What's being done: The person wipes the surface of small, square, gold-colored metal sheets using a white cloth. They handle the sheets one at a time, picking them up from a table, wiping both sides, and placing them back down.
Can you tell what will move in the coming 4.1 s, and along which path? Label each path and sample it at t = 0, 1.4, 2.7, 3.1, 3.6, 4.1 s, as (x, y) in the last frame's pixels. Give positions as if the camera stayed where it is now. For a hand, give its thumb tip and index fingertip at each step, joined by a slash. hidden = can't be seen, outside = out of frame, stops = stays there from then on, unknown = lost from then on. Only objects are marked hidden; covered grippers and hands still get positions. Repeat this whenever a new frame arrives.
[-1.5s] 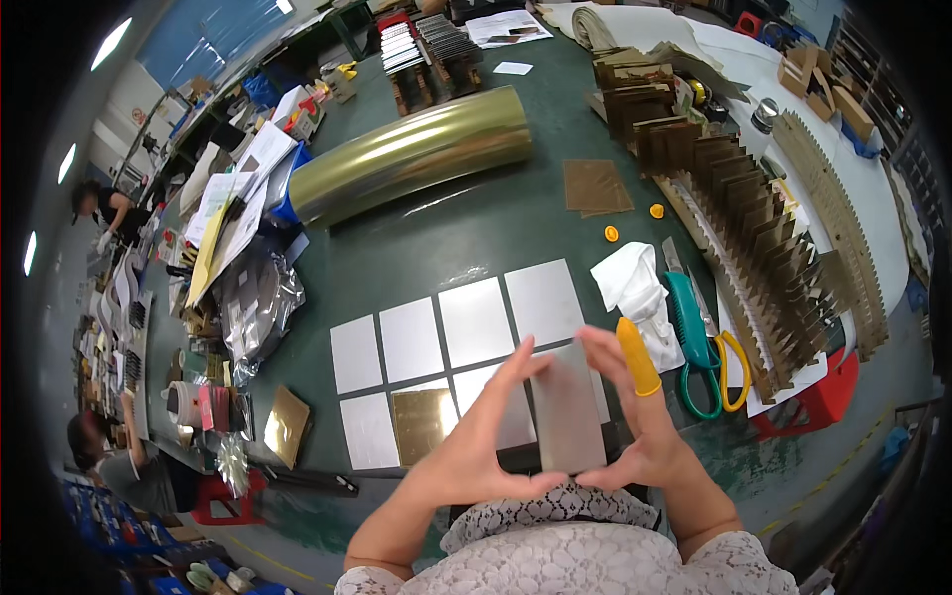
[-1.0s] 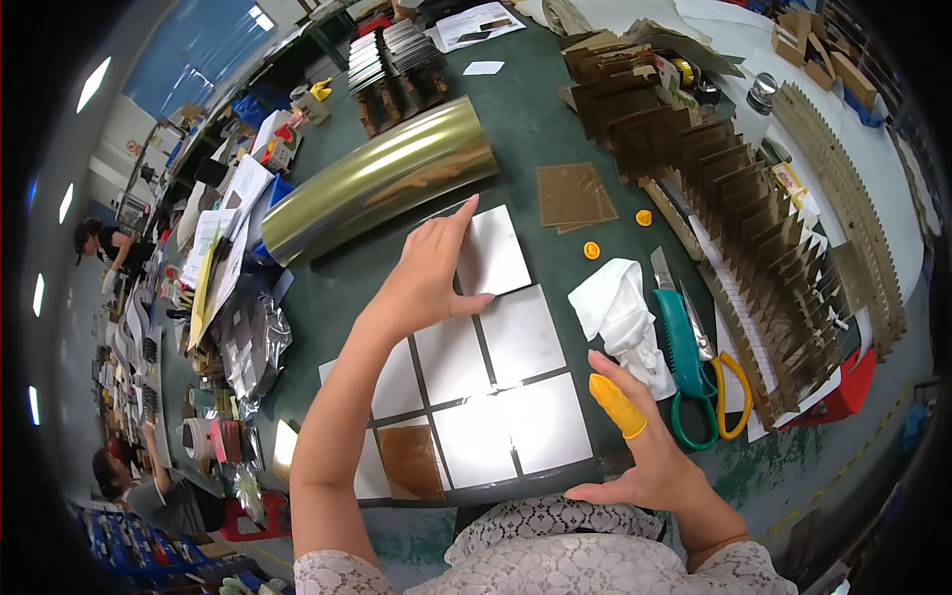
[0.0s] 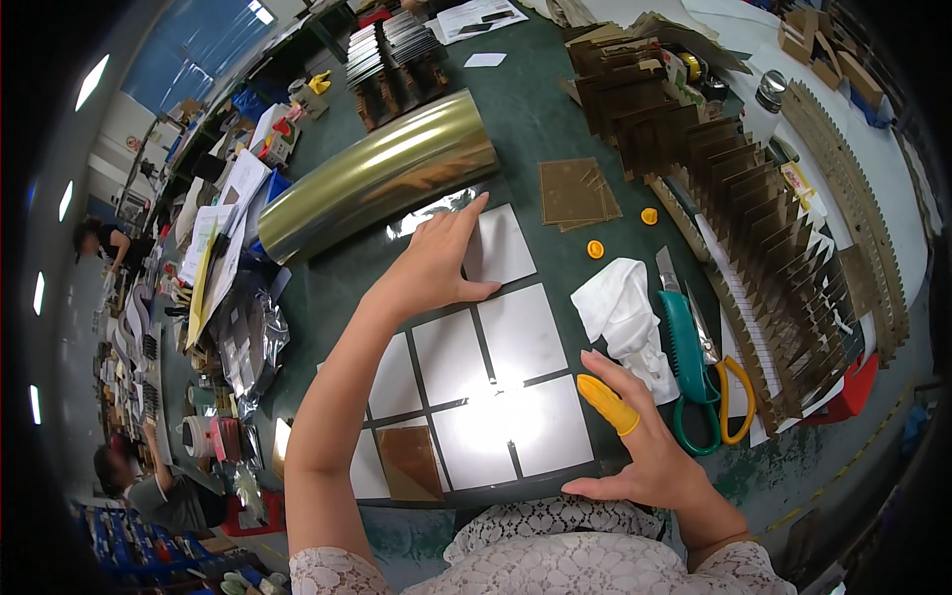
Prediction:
square metal sheet with silver back: (501, 247) (479, 262) stops
square gold mirror metal sheet: (409, 463) (422, 455) (405, 467) (442, 504) (453, 497) (451, 466)
left hand: (492, 289)/(481, 198) (420, 500)/(396, 484) (335, 525)/(427, 409) (348, 537)/(482, 469) (365, 529)/(486, 471) (377, 470)/(462, 427)

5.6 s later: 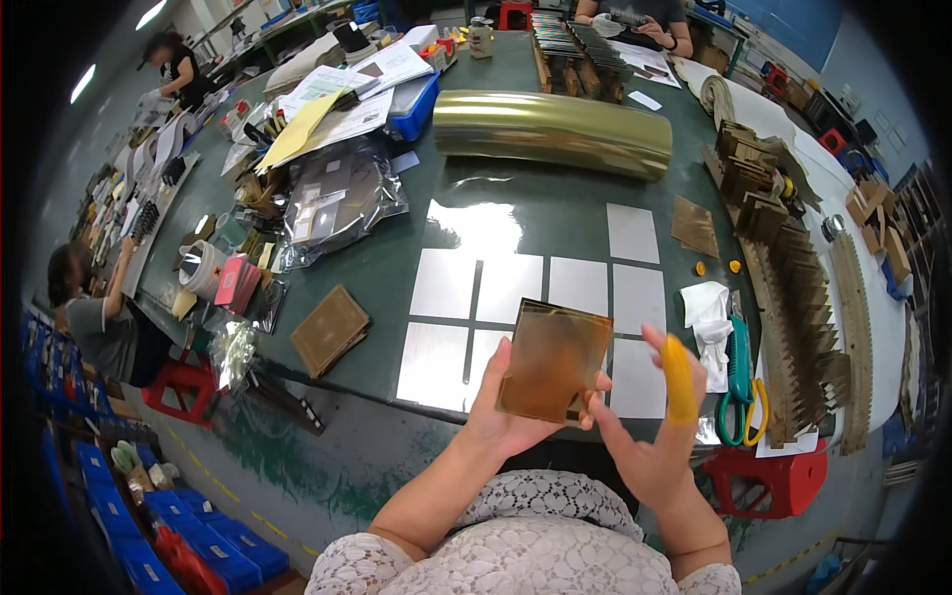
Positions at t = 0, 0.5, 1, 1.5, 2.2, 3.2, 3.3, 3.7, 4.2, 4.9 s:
square gold mirror metal sheet: (555, 361) (548, 329) (540, 320) (541, 340) (562, 362) (586, 387) (586, 388) (588, 389) (590, 394) (590, 398)
wadded white wiping cloth: (712, 356) (712, 356) (712, 356) (712, 356) (717, 340) (627, 394) (637, 393) (670, 385) (663, 389) (673, 377)
left hand: (485, 330)/(585, 331) (482, 302)/(573, 298) (470, 295)/(572, 294) (468, 309)/(571, 312) (497, 322)/(592, 330) (549, 352)/(609, 356) (547, 350)/(608, 358) (545, 349)/(616, 360) (552, 355)/(619, 366) (547, 360)/(611, 370)
right hand: (602, 404)/(656, 337) (573, 490)/(573, 477) (701, 456)/(720, 415) (723, 397)/(742, 373) (723, 341)/(740, 340) (641, 418)/(646, 399) (652, 414)/(657, 395) (685, 406)/(690, 384) (680, 410)/(690, 385) (685, 396)/(693, 376)

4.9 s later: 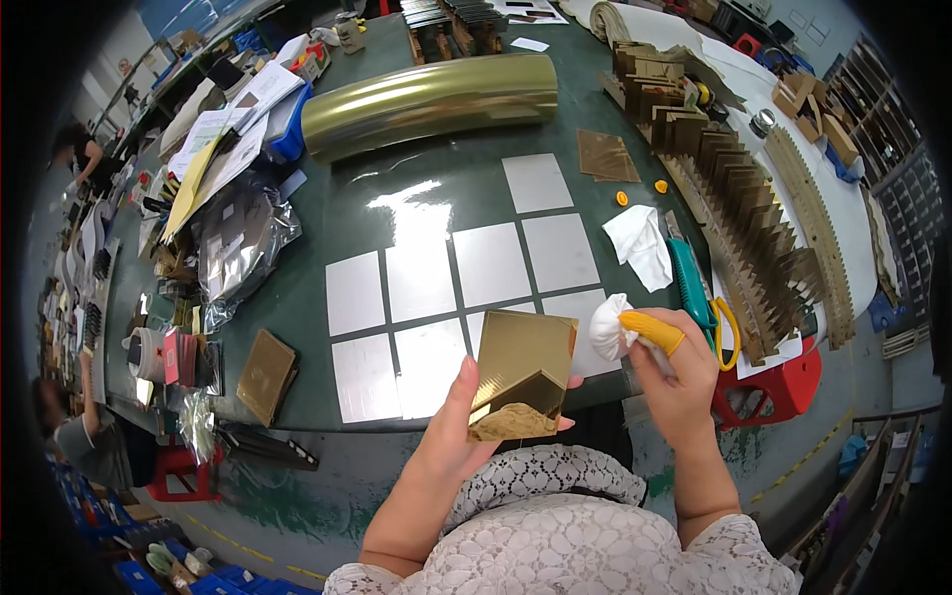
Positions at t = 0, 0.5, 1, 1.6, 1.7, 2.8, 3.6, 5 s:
square gold mirror metal sheet: (522, 375) (521, 369) (540, 393) (529, 360) (526, 357) (486, 342) (467, 344) (475, 353)
wadded white wiping cloth: (611, 327) (601, 345) (553, 322) (507, 422) (506, 428) (478, 410) (569, 395) (525, 425)
left hand: (460, 350)/(541, 336) (451, 338)/(541, 326) (494, 354)/(567, 345) (475, 340)/(549, 334) (475, 338)/(552, 332) (402, 332)/(486, 283) (390, 326)/(470, 283) (396, 331)/(487, 294)
right hand: (633, 343)/(634, 320) (624, 365)/(627, 338) (578, 340)/(578, 313) (533, 444)/(524, 422) (531, 452)/(523, 429) (509, 453)/(497, 422) (593, 417)/(588, 393) (550, 445)/(539, 423)

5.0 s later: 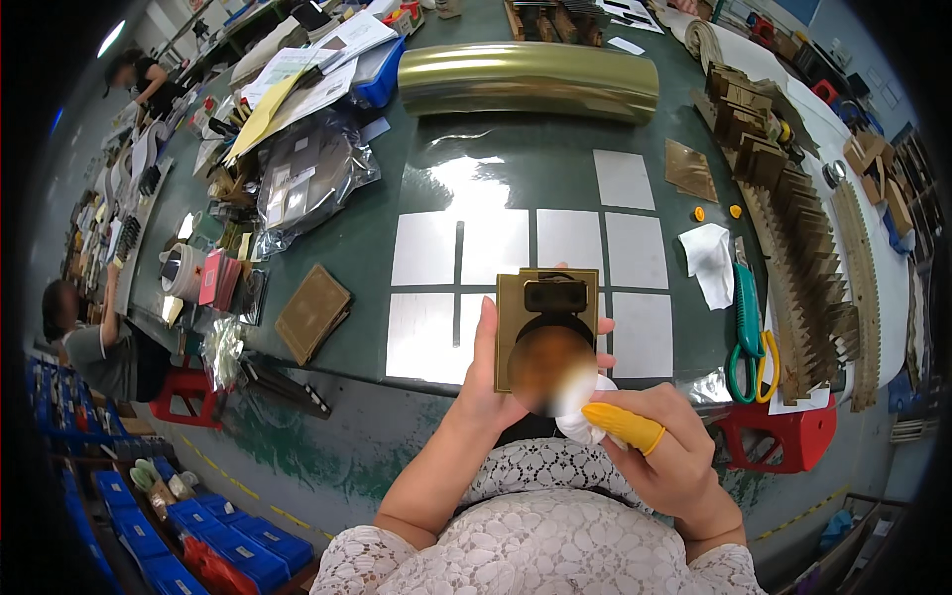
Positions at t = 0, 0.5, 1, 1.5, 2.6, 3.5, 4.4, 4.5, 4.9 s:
square gold mirror metal sheet: (546, 330) (562, 341) (560, 372) (563, 359) (557, 352) (540, 341) (553, 346) stops
wadded white wiping cloth: (583, 411) (568, 404) (567, 337) (636, 265) (654, 296) (630, 319) stops
left hand: (471, 292)/(570, 275) (498, 297)/(584, 280) (508, 321)/(583, 327) (501, 311)/(596, 326) (508, 315)/(577, 316) (484, 313)/(540, 306) (524, 340)/(556, 313) (553, 397)/(571, 321) (565, 426)/(579, 341)
right hand: (602, 436)/(603, 410) (583, 446)/(593, 420) (586, 380)/(591, 344) (654, 286)/(660, 261) (675, 313)/(682, 293) (652, 333)/(655, 314) (651, 330)/(652, 304) (654, 328)/(657, 301) (655, 337)/(659, 310)

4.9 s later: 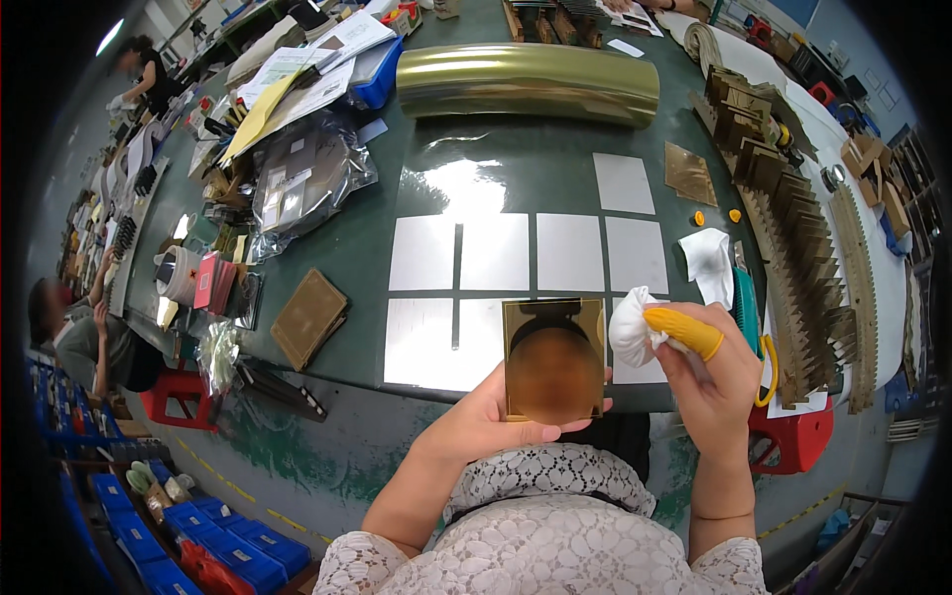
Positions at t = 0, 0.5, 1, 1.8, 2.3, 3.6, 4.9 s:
wadded white wiping cloth: (635, 326) (628, 322) (622, 315) (551, 343) (567, 347) (616, 371) (611, 339)
left hand: (566, 433)/(580, 347) (569, 428)/(583, 354) (570, 427)/(583, 354) (570, 420)/(569, 351) (570, 421)/(573, 351) (557, 404)/(561, 343) (566, 427)/(572, 367)
right hand: (657, 344)/(661, 318) (649, 340)/(655, 314) (641, 335)/(648, 312) (573, 386)/(568, 350) (588, 372)/(582, 351) (633, 397)/(635, 371) (628, 369)/(631, 338)

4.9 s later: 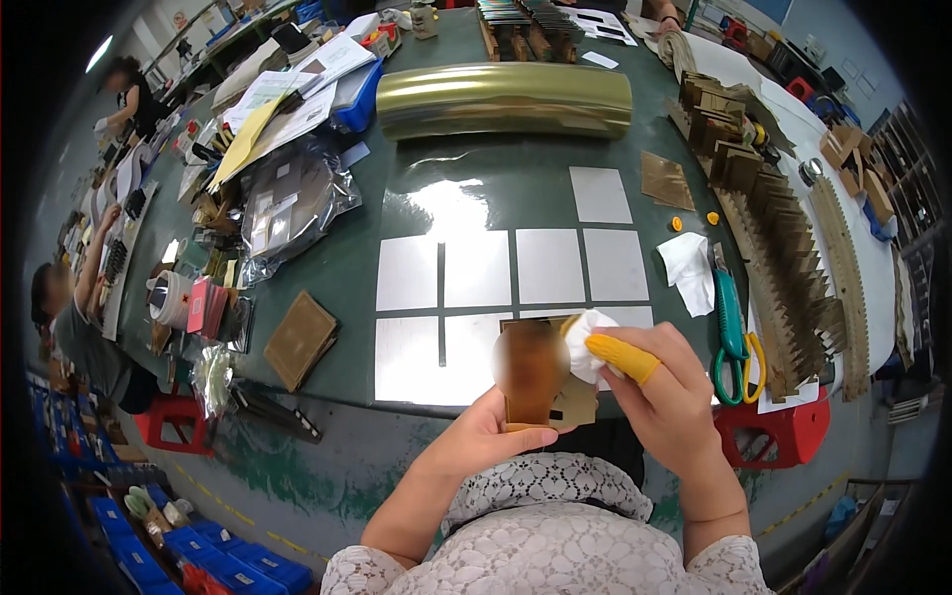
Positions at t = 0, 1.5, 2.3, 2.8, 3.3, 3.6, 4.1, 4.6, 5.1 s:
square gold mirror metal sheet: (547, 372) (547, 363) (547, 361) (554, 368) (554, 370) (537, 379) (523, 345) (548, 360) (560, 372)
wadded white wiping cloth: (589, 347) (661, 328) (704, 333) stops
left hand: (554, 435)/(557, 376) (555, 428)/(566, 361) (557, 422)/(556, 352) (557, 429)/(558, 362) (560, 445)/(542, 348) (567, 474)/(528, 301) (500, 394)/(547, 284) (476, 334)/(573, 326) (486, 343)/(592, 352)
right hand: (609, 374)/(609, 344) (680, 341)/(684, 320) (720, 324)/(734, 300) (588, 424)/(606, 309) (582, 436)/(603, 305) (564, 456)/(594, 313) (584, 453)/(613, 314) (696, 312)/(720, 296) (702, 312)/(724, 308)

